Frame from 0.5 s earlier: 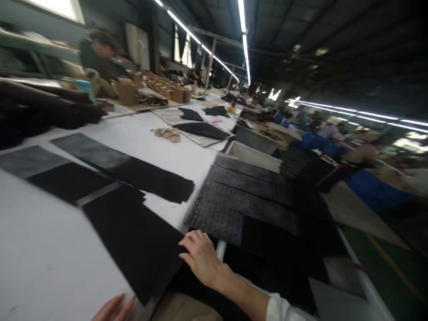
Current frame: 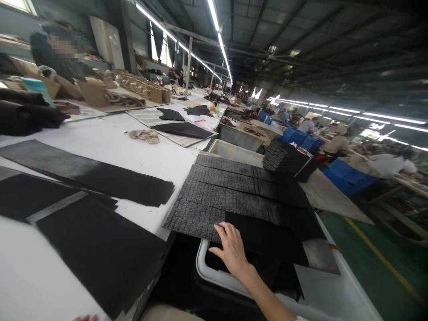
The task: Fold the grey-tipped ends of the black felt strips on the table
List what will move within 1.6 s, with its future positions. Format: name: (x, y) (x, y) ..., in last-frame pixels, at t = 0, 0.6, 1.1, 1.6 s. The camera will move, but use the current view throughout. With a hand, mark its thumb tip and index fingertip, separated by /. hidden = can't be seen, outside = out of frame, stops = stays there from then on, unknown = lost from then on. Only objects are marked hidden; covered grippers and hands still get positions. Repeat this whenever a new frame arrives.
right hand: (214, 248)/(215, 226) (183, 236)/(178, 217) (169, 224)/(166, 215) (165, 223)/(165, 218)

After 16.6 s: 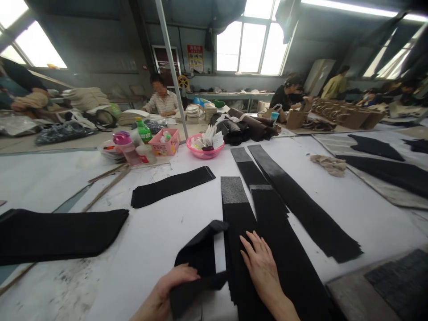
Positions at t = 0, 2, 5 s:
black felt strip with grey tip: (197, 266) (188, 239) (188, 239)
black felt strip with narrow grey tip: (284, 250) (284, 250) (287, 227)
right hand: (245, 250)/(241, 237) (248, 260)/(246, 258) (294, 210)/(293, 216)

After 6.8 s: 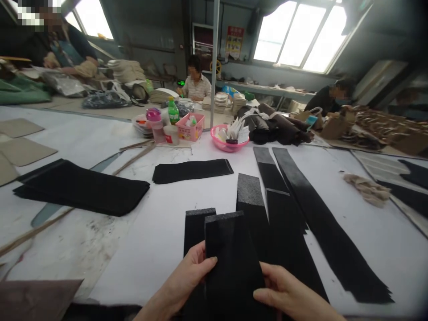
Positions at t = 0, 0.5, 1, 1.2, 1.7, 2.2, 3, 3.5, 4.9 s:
black felt strip with narrow grey tip: (232, 267) (223, 268) (206, 269) (206, 264) (202, 252) (203, 245) (203, 242) stops
left hand: (222, 259)/(227, 245) (195, 234)/(197, 231) (197, 247)/(201, 238) (195, 249)/(199, 238) (190, 236)/(190, 232) (186, 226)/(187, 220) stops
right hand: (254, 292)/(244, 279) (255, 291)/(247, 286) (230, 302)/(234, 318) (234, 239)/(233, 242) (213, 215)/(217, 222) (212, 211)/(215, 218) (212, 210)/(215, 215) stops

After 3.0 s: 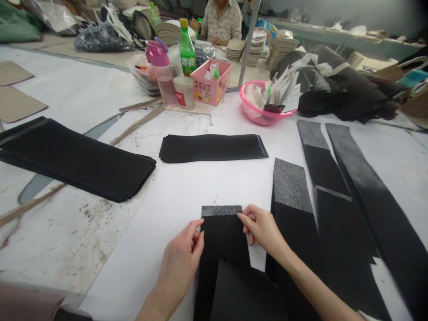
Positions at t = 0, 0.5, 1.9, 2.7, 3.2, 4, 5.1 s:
left hand: (202, 234)/(204, 224) (203, 234)/(203, 221) (202, 233)/(204, 222) (200, 233)/(204, 219) (200, 234)/(204, 220) (202, 236)/(203, 226) (207, 223)/(200, 230)

